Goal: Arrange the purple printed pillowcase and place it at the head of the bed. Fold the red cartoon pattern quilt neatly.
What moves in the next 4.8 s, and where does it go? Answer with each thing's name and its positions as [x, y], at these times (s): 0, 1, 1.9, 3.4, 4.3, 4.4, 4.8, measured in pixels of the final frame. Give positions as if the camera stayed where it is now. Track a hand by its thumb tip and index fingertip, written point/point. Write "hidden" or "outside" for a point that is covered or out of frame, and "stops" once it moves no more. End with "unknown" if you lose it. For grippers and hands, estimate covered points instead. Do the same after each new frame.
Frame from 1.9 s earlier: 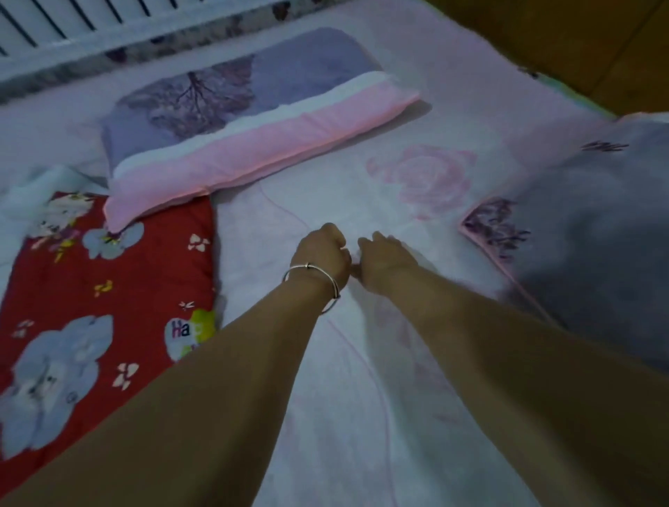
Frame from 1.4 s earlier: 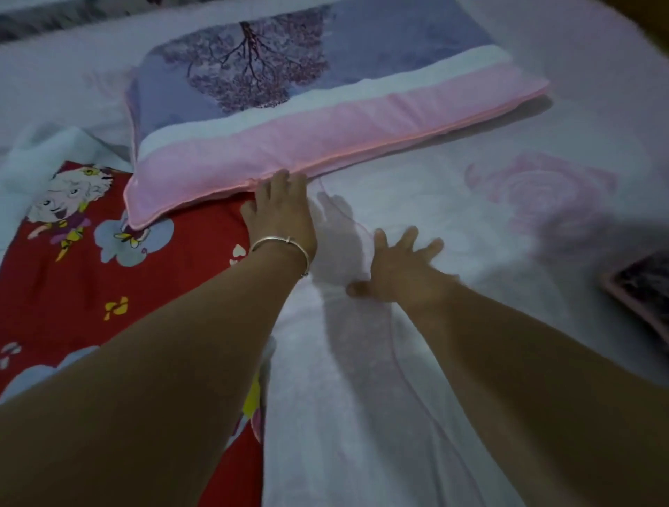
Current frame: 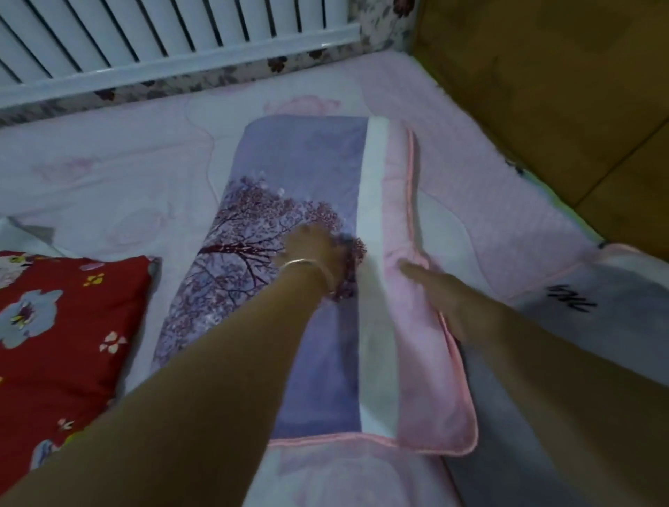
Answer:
purple tree-print pillow: [308, 251] [381, 201] [488, 199] outside stops
red cartoon quilt: [57, 350] [57, 350] [57, 350] [57, 350] outside outside outside
left hand: [344, 244]/[323, 236] [307, 191]/[279, 189] [413, 305]/[398, 252] outside outside outside outside
right hand: [389, 261]/[392, 283] [462, 186]/[454, 167] [457, 261]/[467, 230] outside/[100, 454] outside outside outside

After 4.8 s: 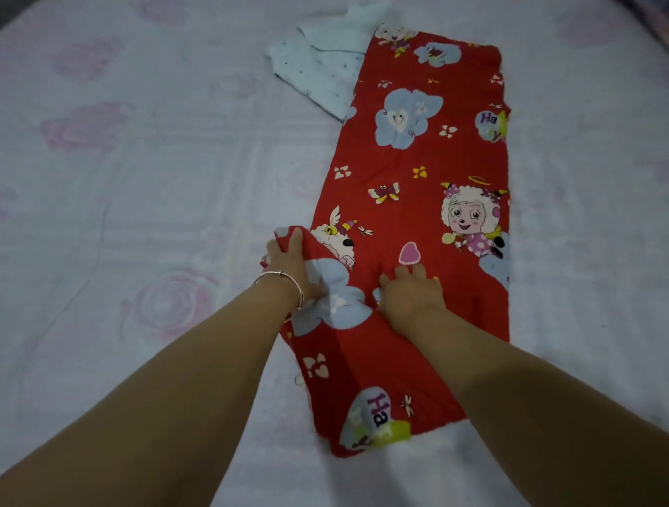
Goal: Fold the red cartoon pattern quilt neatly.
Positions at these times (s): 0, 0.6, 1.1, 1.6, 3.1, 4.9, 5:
red cartoon quilt: [402, 230] [403, 237] [418, 256] [448, 252] [429, 302] [427, 274] [424, 272]
left hand: [327, 287]/[296, 226] [285, 307]/[320, 258] [311, 481]/[319, 420] [382, 353]/[366, 333] [435, 390]/[426, 383] [343, 180]/[358, 188] [373, 173]/[380, 172]
right hand: [382, 288]/[389, 273] [357, 399]/[363, 384] [477, 473]/[462, 449] [523, 347]/[507, 343] [505, 283]/[492, 278] [480, 179]/[448, 200] [505, 198]/[495, 180]

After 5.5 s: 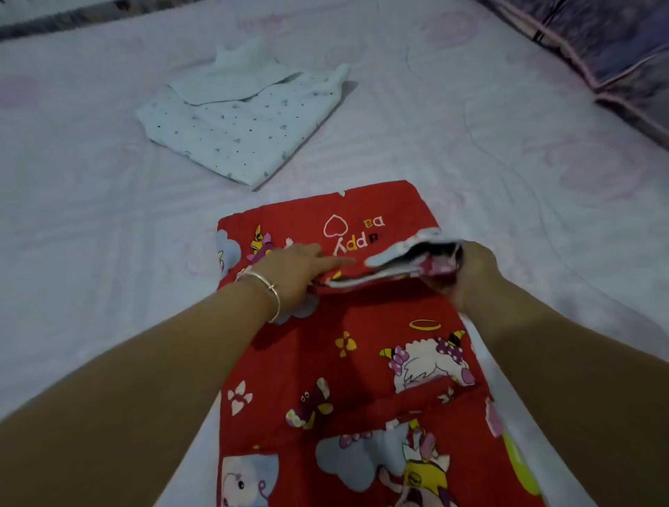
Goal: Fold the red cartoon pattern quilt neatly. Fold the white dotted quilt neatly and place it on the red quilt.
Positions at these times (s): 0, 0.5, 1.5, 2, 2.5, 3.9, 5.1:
red cartoon quilt: [350, 345] [344, 358] [359, 392] [374, 449] outside [362, 414] [362, 414]
white dotted quilt: [246, 115] [246, 115] [246, 115] [246, 115] [246, 115] [247, 164] [228, 268]
left hand: [309, 282]/[352, 248] [307, 257]/[332, 227] [331, 289]/[343, 236] unknown
right hand: [440, 252]/[418, 245] [373, 276]/[372, 261] [414, 251]/[381, 199] unknown

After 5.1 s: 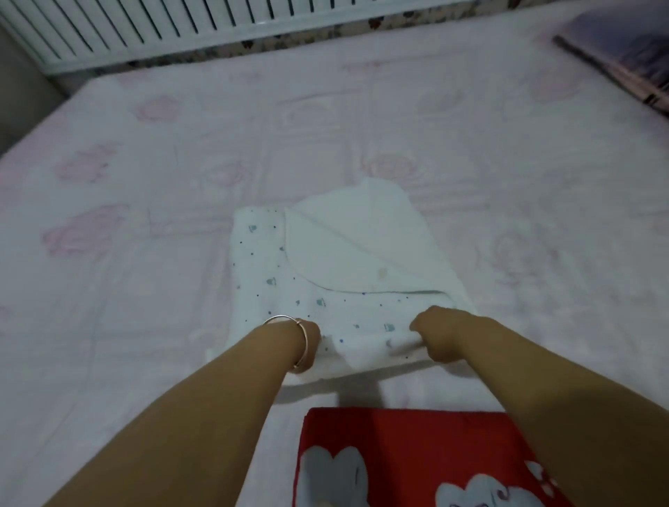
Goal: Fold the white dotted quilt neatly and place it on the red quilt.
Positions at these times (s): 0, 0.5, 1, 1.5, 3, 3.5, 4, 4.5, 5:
white dotted quilt: [345, 287] [438, 105] [583, 65] hidden [434, 287] [460, 290] outside hidden outside
left hand: [289, 355]/[299, 357] outside outside outside [403, 273]/[403, 223] [420, 268]/[426, 255] [636, 240]/[650, 215] outside outside/[500, 440]
right hand: [430, 341]/[418, 336] [557, 38]/[575, 35] outside outside [441, 269]/[444, 242] [471, 304]/[483, 267] [635, 325]/[548, 351] outside outside

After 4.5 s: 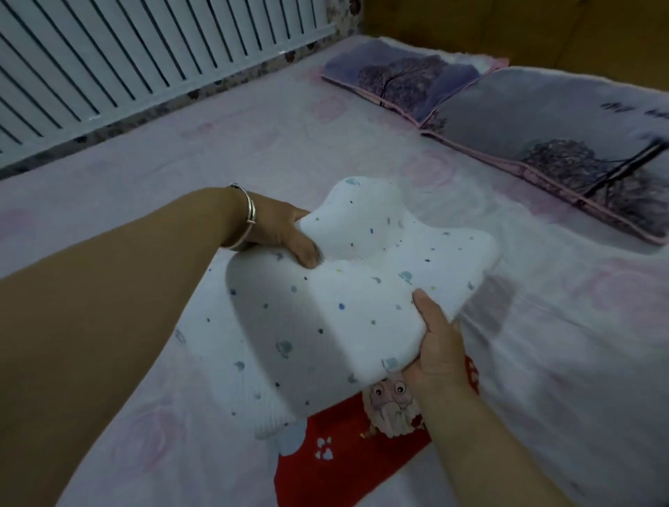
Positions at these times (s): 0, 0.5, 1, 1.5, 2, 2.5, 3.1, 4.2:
red cartoon quilt: [355, 444] [355, 444] [355, 444] [355, 444] [347, 487] [336, 488] [189, 306] outside
white dotted quilt: [334, 303] [367, 377] [366, 379] [361, 389] [357, 392] [366, 403] [252, 495] hidden
left hand: [314, 269]/[330, 251] [367, 336]/[348, 307] [356, 343]/[342, 296] [366, 356]/[345, 313] [363, 356]/[337, 319] [362, 368]/[332, 324] [225, 427]/[151, 396] unknown
right hand: [406, 292]/[413, 281] [412, 393]/[425, 392] [395, 381]/[437, 406] [406, 390]/[447, 424] [401, 387]/[430, 427] [406, 408]/[424, 423] [302, 446]/[336, 409] unknown

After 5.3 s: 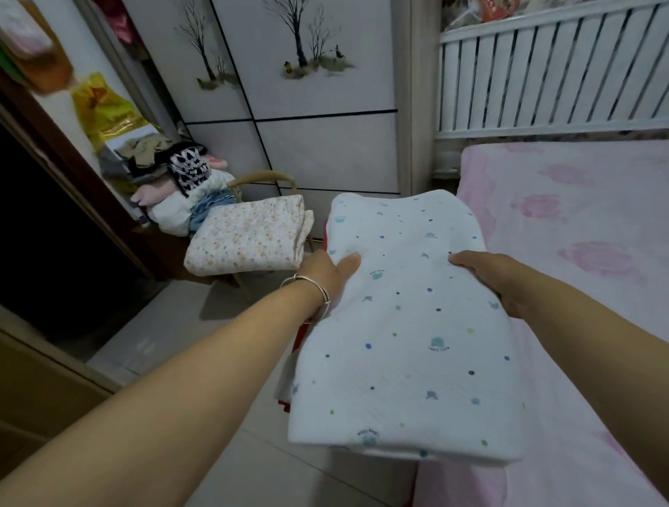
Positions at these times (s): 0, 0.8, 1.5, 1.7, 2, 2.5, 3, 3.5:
red cartoon quilt: [301, 335] [332, 208] [420, 144] [436, 137] [445, 127] [455, 118] [470, 131] [523, 157]
white dotted quilt: [402, 319] [404, 215] [475, 160] [487, 151] [492, 140] [492, 129] [502, 134] [498, 153]
left hand: [357, 251]/[335, 261] [379, 165]/[370, 181] [460, 120]/[449, 134] [473, 115]/[462, 129] [479, 111]/[468, 123] [482, 107]/[473, 118] [493, 115]/[481, 129] [486, 150]/[479, 138]
right hand: [445, 257]/[448, 269] [436, 172]/[443, 187] [507, 123]/[509, 138] [517, 118]/[520, 132] [519, 110]/[523, 122] [515, 101]/[519, 112] [519, 114]/[523, 124] [511, 145]/[522, 145]

